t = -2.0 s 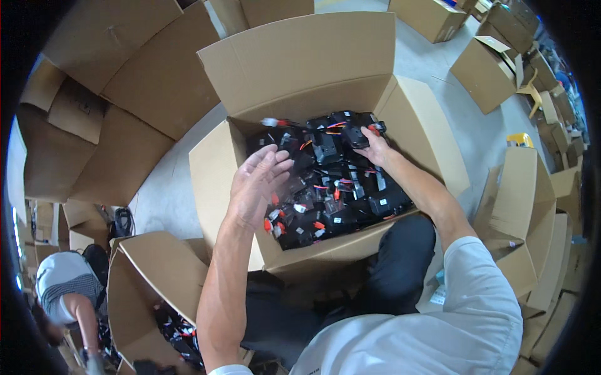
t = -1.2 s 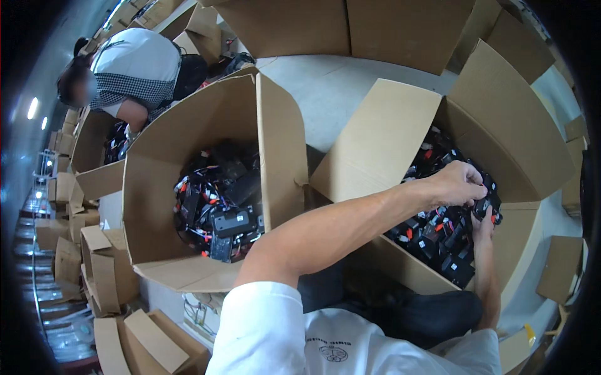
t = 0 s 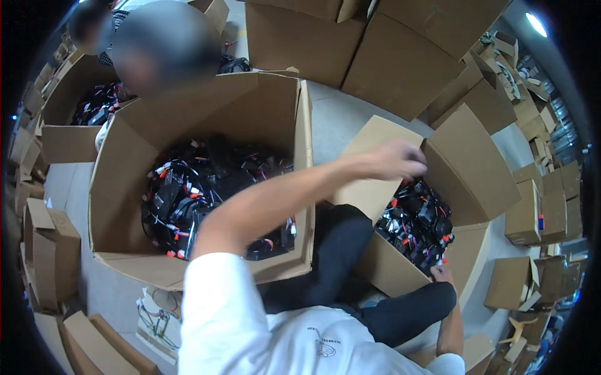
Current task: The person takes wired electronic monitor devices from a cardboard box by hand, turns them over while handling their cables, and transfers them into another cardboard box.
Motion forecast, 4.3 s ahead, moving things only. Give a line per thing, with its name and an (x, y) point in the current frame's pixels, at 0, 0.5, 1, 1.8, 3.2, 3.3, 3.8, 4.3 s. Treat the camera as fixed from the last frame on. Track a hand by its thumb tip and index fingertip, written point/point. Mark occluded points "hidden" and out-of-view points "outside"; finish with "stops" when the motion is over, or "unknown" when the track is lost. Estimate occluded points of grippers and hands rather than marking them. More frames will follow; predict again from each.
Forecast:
black wired monitor: (215, 221) (215, 221) (210, 216) (226, 209) (545, 342) (540, 322) (488, 213) (466, 199)
black wired monitor: hidden hidden hidden (283, 192) (507, 315) (504, 284) (489, 255) (473, 217)
left hand: (415, 168)/(413, 166) (216, 158)/(207, 162) (202, 177)/(200, 180) (200, 91)/(213, 127) unknown
right hand: (431, 267)/(431, 269) (430, 261)/(429, 264) (436, 265)/(434, 267) (434, 273)/(435, 272) (494, 224)/(478, 198) (494, 243)/(465, 216) (530, 207)/(509, 212) (487, 206)/(480, 206)

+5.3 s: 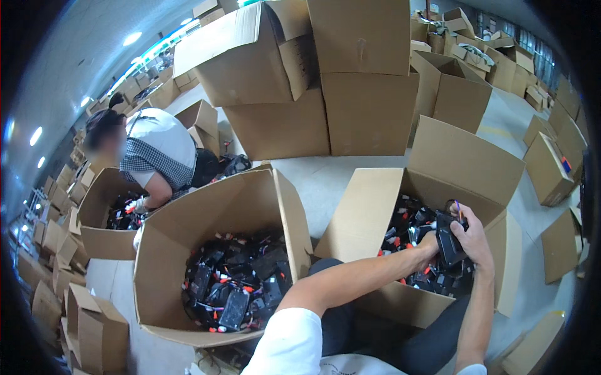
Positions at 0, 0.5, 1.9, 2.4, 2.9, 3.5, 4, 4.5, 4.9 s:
black wired monitor: (441, 255) (450, 227) (465, 244) (451, 230) (453, 214) (490, 225) (476, 228) (475, 229) (485, 231)
black wired monitor: (450, 238) (468, 222) (472, 249) (455, 240) (451, 228) (486, 229) hidden hidden hidden
left hand: (457, 233)/(461, 242) (449, 217)/(453, 223) (464, 257)/(462, 243) (455, 214)/(444, 212) (437, 178)/(447, 189) (445, 220)/(448, 210) (452, 220)/(453, 206) (453, 229)/(455, 215) (457, 239)/(458, 225)
right hand: (456, 223)/(458, 211) (484, 203)/(482, 204) (474, 221)/(473, 226) (473, 217)/(468, 216) (477, 211)/(475, 200) (498, 223)/(491, 225) (481, 231)/(476, 237) (486, 231)/(481, 238) (488, 233)/(492, 245)

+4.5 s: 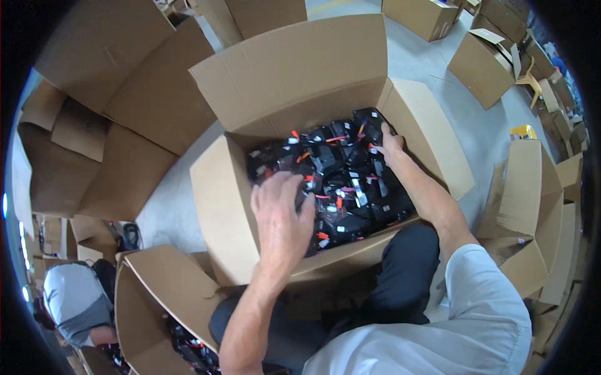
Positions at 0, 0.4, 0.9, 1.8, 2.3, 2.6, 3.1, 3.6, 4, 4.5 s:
black wired monitor: (372, 127) (384, 122) (400, 122) (383, 122) (380, 133) (380, 128) (392, 126) (378, 128) stops
left hand: (312, 199)/(301, 178) (329, 205)/(319, 184) (339, 207)/(332, 188) (374, 253)/(376, 241) (370, 256)/(370, 233) (371, 247)/(374, 224) (373, 244)/(373, 233) (369, 247)/(369, 242) (358, 250)/(358, 245) (141, 306)/(146, 305)
right hand: (388, 120)/(387, 129) (392, 122)/(407, 130) (394, 125)/(391, 134) (395, 122)/(408, 132) (392, 131)/(389, 139) (395, 130)/(388, 137) (396, 138)/(393, 155) (408, 188)/(407, 193) (372, 228)/(386, 229) (386, 219)/(402, 219)

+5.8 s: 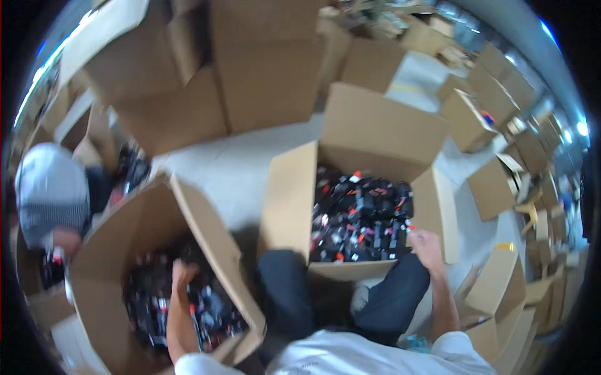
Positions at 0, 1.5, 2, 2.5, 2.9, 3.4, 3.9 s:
black wired monitor: hidden (360, 248) (328, 187) (357, 202) (356, 202) (353, 204) (364, 209)
left hand: (224, 258)/(218, 256) (358, 256)/(363, 240) (325, 180)/(327, 181) (332, 190)/(342, 193) (356, 209)/(349, 198) (352, 206)/(346, 190) (351, 193)/(338, 174)
right hand: (425, 238)/(427, 244) (383, 225)/(372, 215) (411, 198)/(415, 188) (370, 223)/(375, 218) (363, 237)/(367, 228) (389, 212)/(381, 199) (389, 212)/(385, 199)

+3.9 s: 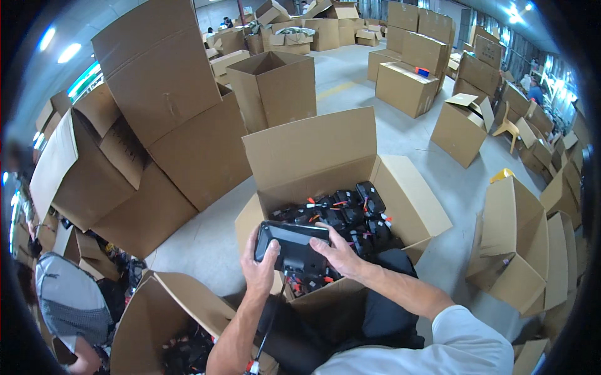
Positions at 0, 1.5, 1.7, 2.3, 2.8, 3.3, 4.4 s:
black wired monitor: (293, 247) (316, 259) (292, 306) (307, 194) (380, 226) (366, 222) (383, 227)
left hand: (271, 241)/(257, 229) (293, 258)/(298, 260) (300, 315)/(295, 300) (321, 200)/(322, 200) (393, 226)/(389, 228) (384, 227)/(366, 229) (163, 356)/(153, 341)
right hand: (312, 241)/(314, 226) (330, 241)/(329, 223) (320, 270)/(315, 246) (392, 217)/(390, 215) (405, 191)/(410, 181) (399, 196)/(403, 186) (396, 223)/(395, 211)

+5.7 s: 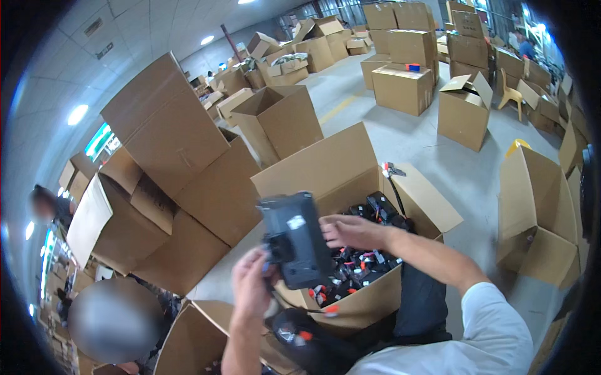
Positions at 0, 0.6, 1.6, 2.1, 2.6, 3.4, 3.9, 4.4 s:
black wired monitor: (296, 239) (325, 254) (310, 242) (296, 241) (309, 243) (328, 246) (326, 249) (327, 261)
black wired monitor: hidden (344, 256) (335, 252) (323, 250) (332, 245) (342, 251) (335, 261) (333, 274)
left hand: (264, 258)/(269, 254) (304, 264)/(303, 255) (318, 269)/(306, 248) (304, 258)/(289, 248) (314, 266)/(301, 252) (339, 280)/(327, 251) (315, 265)/(312, 255) (295, 264)/(307, 261)
right hand: (331, 223)/(318, 227) (330, 245)/(322, 251) (331, 245)/(328, 242) (334, 261)/(331, 238) (338, 244)/(337, 234) (339, 241)/(332, 241) (343, 228)/(338, 225) (339, 243)/(339, 228)

